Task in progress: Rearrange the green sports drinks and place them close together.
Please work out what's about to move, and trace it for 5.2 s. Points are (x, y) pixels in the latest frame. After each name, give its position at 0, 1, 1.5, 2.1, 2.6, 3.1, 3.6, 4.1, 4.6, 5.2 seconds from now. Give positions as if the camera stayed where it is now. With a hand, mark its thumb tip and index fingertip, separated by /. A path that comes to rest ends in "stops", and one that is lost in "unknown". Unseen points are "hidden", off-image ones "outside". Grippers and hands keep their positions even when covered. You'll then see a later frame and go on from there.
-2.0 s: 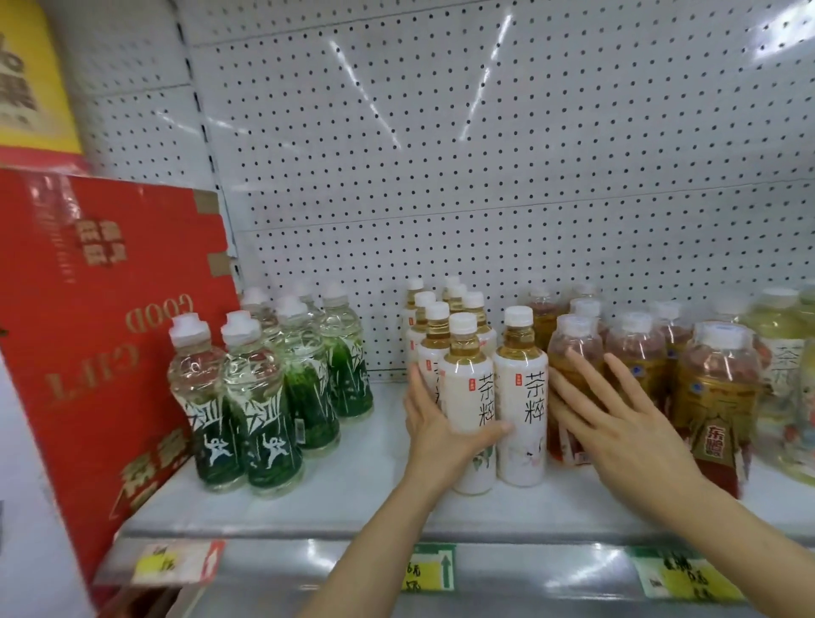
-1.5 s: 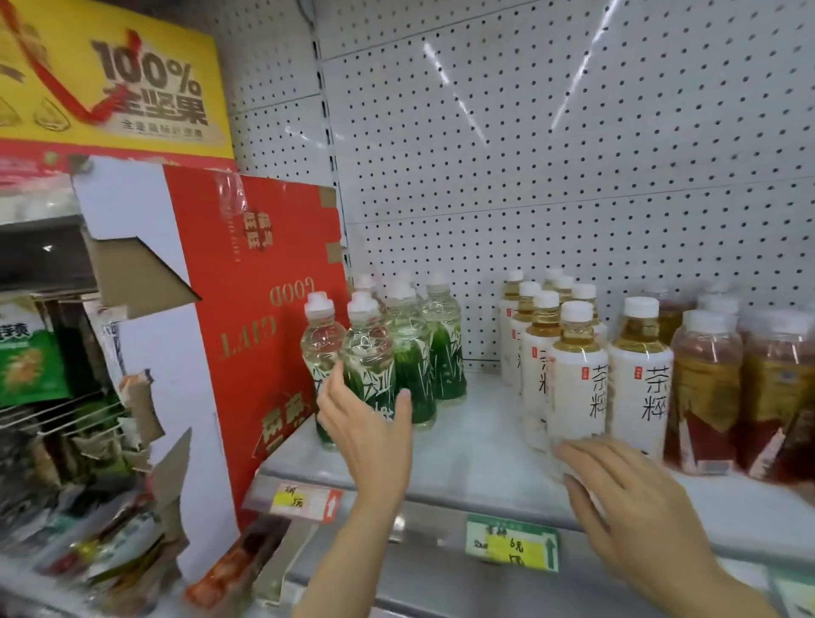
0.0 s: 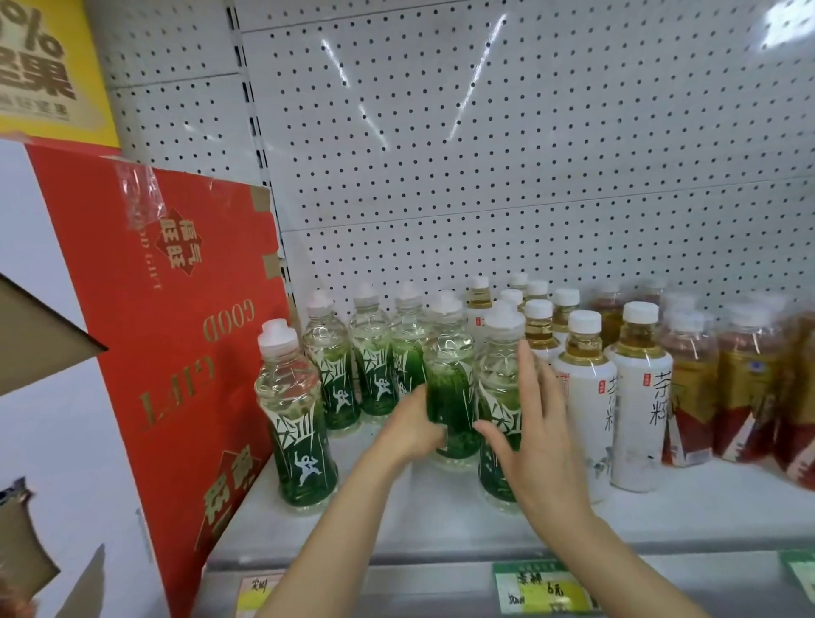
green sports drink bottle: (295, 418) (295, 418) (296, 411) (284, 425) (276, 426) (238, 426) (227, 442) (257, 435) (276, 433) (271, 435)
green sports drink bottle: (331, 363) (331, 363) (331, 363) (311, 367) (252, 365) stops
green sports drink bottle: (372, 353) (372, 353) (372, 353) (372, 353) (372, 353) (370, 352) (316, 404) (309, 389) stops
green sports drink bottle: (409, 344) (433, 326) (429, 342) stops
left hand: (444, 431)/(433, 385) (423, 311)/(428, 312) (330, 422)/(261, 380) (314, 441)/(252, 384) (304, 442)/(237, 390) (277, 450)/(198, 387) (266, 452)/(180, 393) (292, 442)/(216, 384) (311, 475)/(269, 420) (454, 419)/(425, 370)
right hand: (472, 418)/(521, 341) (487, 439)/(533, 361) (377, 437)/(367, 380) (295, 338)/(330, 302) (306, 328)/(336, 310) (361, 390)/(398, 356) (303, 452)/(343, 418) (324, 442)/(342, 417) (299, 508)/(312, 424) (422, 537)/(417, 518)

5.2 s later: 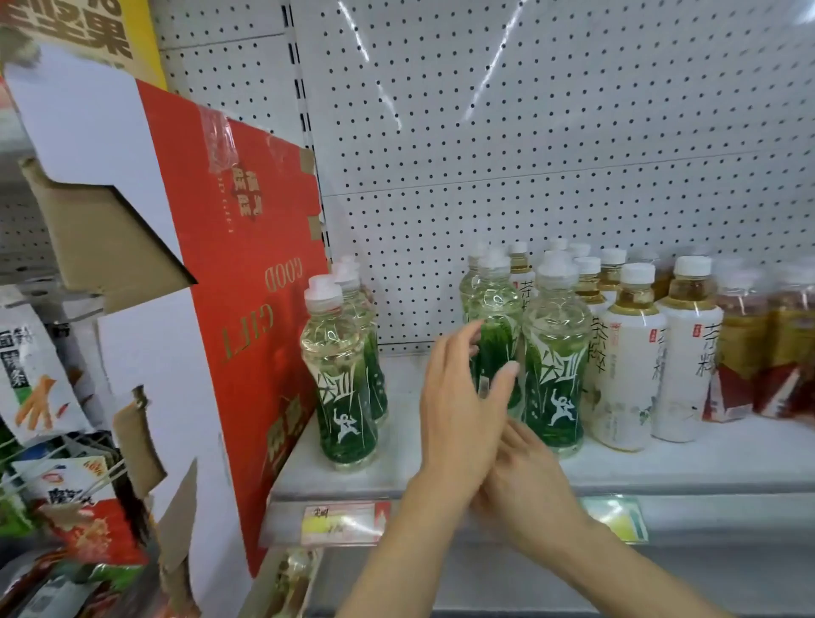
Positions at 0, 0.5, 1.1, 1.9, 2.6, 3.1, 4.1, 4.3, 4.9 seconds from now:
green sports drink bottle: (556, 357) (510, 343) (405, 355) (356, 364) (358, 366) (369, 357) (451, 356) (431, 366) (406, 373)
green sports drink bottle: (495, 325) (495, 325) (484, 344) (414, 325) (420, 313) stops
green sports drink bottle: (472, 287) (472, 287) (472, 287) (472, 287) (485, 310) (442, 341) (405, 309) stops
left hand: (513, 360)/(483, 316) (553, 353)/(481, 314) (450, 356)/(364, 319) (403, 362)/(321, 322) (400, 367)/(323, 330) (412, 358)/(341, 322) (481, 366)/(412, 314) (416, 373)/(350, 334) (369, 386)/(314, 337)
right hand: (472, 475)/(468, 459) (553, 450)/(546, 440) (458, 389)/(496, 353) (393, 364)/(429, 339) (467, 349)/(508, 326) (410, 396)/(447, 364) (436, 415)/(437, 378) (411, 414)/(432, 377) (384, 415)/(422, 368)

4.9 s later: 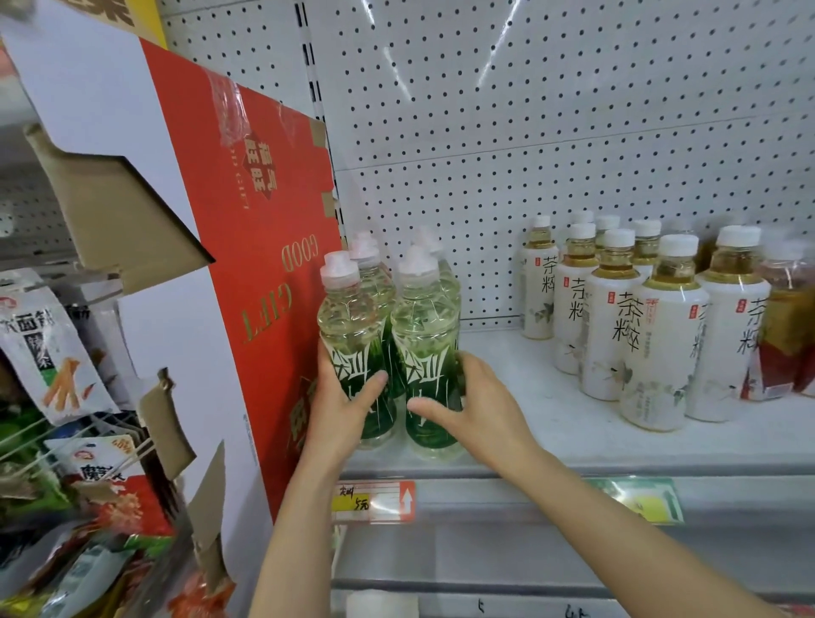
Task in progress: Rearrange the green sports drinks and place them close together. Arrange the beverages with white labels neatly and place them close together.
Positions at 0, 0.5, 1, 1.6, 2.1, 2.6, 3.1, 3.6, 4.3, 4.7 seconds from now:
green sports drink bottle: (442, 293) (442, 287) (438, 320) stops
white-label tea bottle: (663, 334) (663, 334) (663, 334) (663, 334) (661, 324) (596, 341) (526, 303) (515, 292) (535, 267) (535, 267)
white-label tea bottle: (726, 325) (726, 325) (726, 325) (726, 325) (722, 327) (722, 330) (728, 327) (716, 335) (528, 330) (520, 305)
left hand: (390, 367)/(331, 318) (443, 408)/(317, 330) (436, 397)/(310, 331) (582, 336)/(540, 289) (703, 332)/(615, 296) (627, 348)/(561, 312) (548, 308)/(512, 285) (531, 302)/(498, 291) (562, 313)/(511, 282) (551, 284)/(496, 259)
right hand: (407, 396)/(442, 349) (461, 334)/(450, 334) (460, 314)/(452, 321) (637, 374)/(626, 354) (723, 318)/(771, 246) (695, 308)/(767, 221) (708, 322)/(757, 236) (684, 335)/(734, 261) (622, 375)/(611, 327) (652, 326)/(661, 291)

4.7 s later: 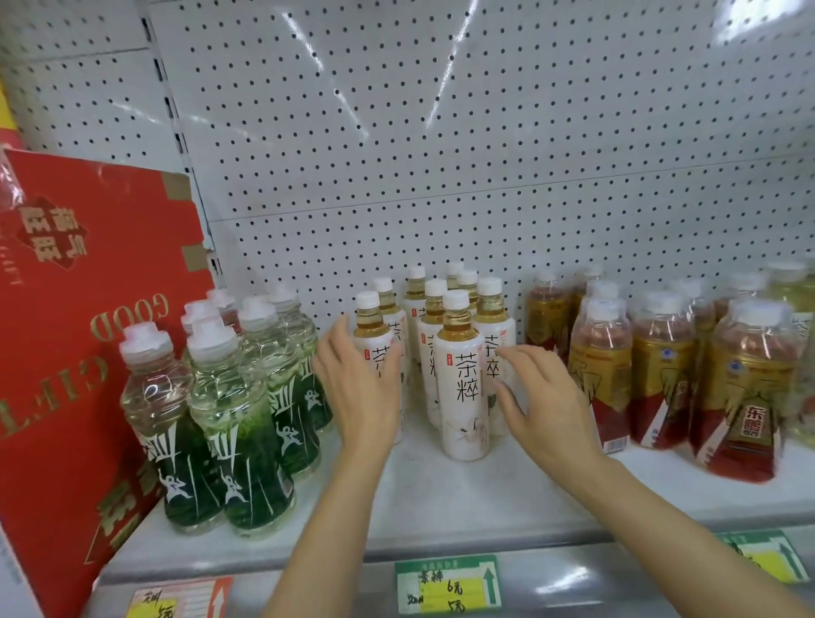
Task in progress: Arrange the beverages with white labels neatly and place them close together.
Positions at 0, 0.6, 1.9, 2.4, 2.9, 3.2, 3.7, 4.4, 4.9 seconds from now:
white-label tea bottle: (376, 363) (369, 297) stops
white-label tea bottle: (461, 376) (429, 389) (378, 336) stops
white-label tea bottle: (434, 350) (434, 350) (443, 354) (442, 354) (457, 367) (454, 397) (453, 412) (451, 408) (443, 416)
white-label tea bottle: (495, 347) (492, 356) (366, 416) (367, 411) (367, 401) stops
white-label tea bottle: (469, 283) (469, 283) (469, 283) (469, 283) (469, 283) (469, 283) (441, 330) (426, 321) (463, 357)
white-label tea bottle: (456, 273) (456, 273) (456, 273) (456, 273) (456, 273) (456, 273) (456, 273) (460, 321) (423, 287)
left hand: (401, 343)/(348, 318) (456, 396)/(397, 336) (397, 401)/(349, 361) (397, 400)/(352, 359) (489, 372)/(426, 315) (488, 392)/(432, 320) (493, 424)/(415, 349) (493, 412)/(417, 340) (473, 431)/(420, 354)
right hand: (496, 384)/(502, 349) (476, 380)/(500, 338) (433, 374)/(461, 341) (421, 374)/(461, 349) (460, 401)/(465, 368) (477, 373)/(496, 343) (425, 370)/(446, 353) (444, 318)/(462, 303) (438, 360)/(461, 333)

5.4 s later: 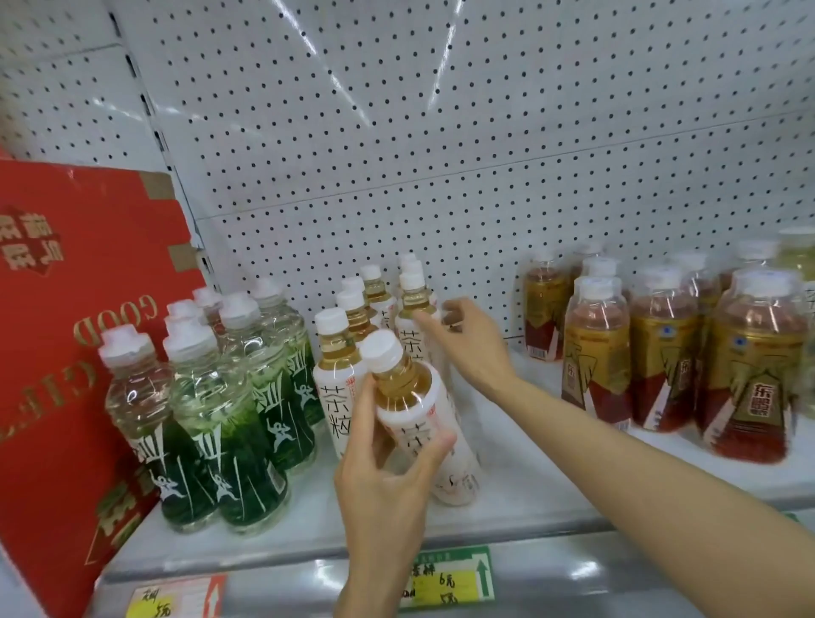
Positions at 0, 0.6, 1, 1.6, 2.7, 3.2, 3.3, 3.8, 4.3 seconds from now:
white-label tea bottle: (420, 418) (363, 439) (354, 440) (397, 424) (444, 399) (435, 403) (432, 405) (438, 406) (441, 410)
white-label tea bottle: hidden (410, 265) (460, 312) (447, 375) (374, 334) (374, 334) (374, 334) (396, 312) (412, 308)
white-label tea bottle: (341, 389) (341, 389) (341, 389) (341, 389) (357, 403) (371, 405) (368, 407) (377, 406) (379, 408)
white-label tea bottle: (418, 329) (378, 326) (378, 326) (378, 326) (378, 326) (378, 326) (378, 326) (378, 326) (398, 277)
left hand: (457, 442)/(380, 363) (411, 494)/(340, 366) (392, 484)/(313, 380) (413, 457)/(349, 362) (384, 455)/(344, 397) (318, 369)/(355, 352) (324, 366)/(378, 359) (327, 326)/(388, 334) (354, 320)/(390, 335)
right hand: (414, 316)/(441, 307) (426, 281)/(413, 276) (446, 278)/(450, 279) (440, 356)/(446, 326) (437, 457)/(446, 400) (419, 405)/(446, 350) (425, 392)/(437, 346) (453, 333)/(418, 334) (445, 295)/(412, 314)

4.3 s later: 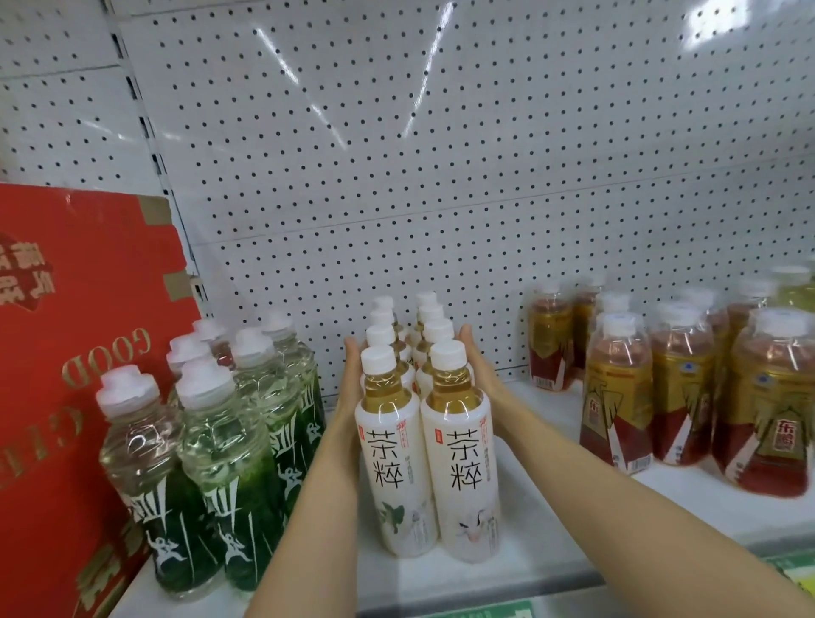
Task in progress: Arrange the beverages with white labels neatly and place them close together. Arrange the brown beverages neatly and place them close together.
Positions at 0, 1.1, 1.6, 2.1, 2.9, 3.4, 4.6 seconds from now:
white-label tea bottle: (434, 347) (444, 368) stops
white-label tea bottle: (430, 317) (441, 340) stops
brown drink bottle with gold-red label: (618, 392) (618, 392) (618, 392) (636, 400) (634, 397) (607, 398) (714, 358)
brown drink bottle with gold-red label: (768, 403) (768, 403) (768, 403) (760, 406) (762, 407) (767, 411) (794, 400)
left hand: (368, 358)/(404, 373) (432, 477)/(363, 420) (619, 411)/(591, 357) (668, 396)/(604, 337) (629, 390)/(574, 346) (591, 384)/(534, 338) (599, 321)/(558, 274)
right hand: (461, 331)/(426, 351) (464, 491)/(478, 415) (695, 436)/(717, 385) (744, 385)/(764, 301) (753, 385)/(768, 313) (753, 385)/(769, 313) (781, 372)/(805, 305)

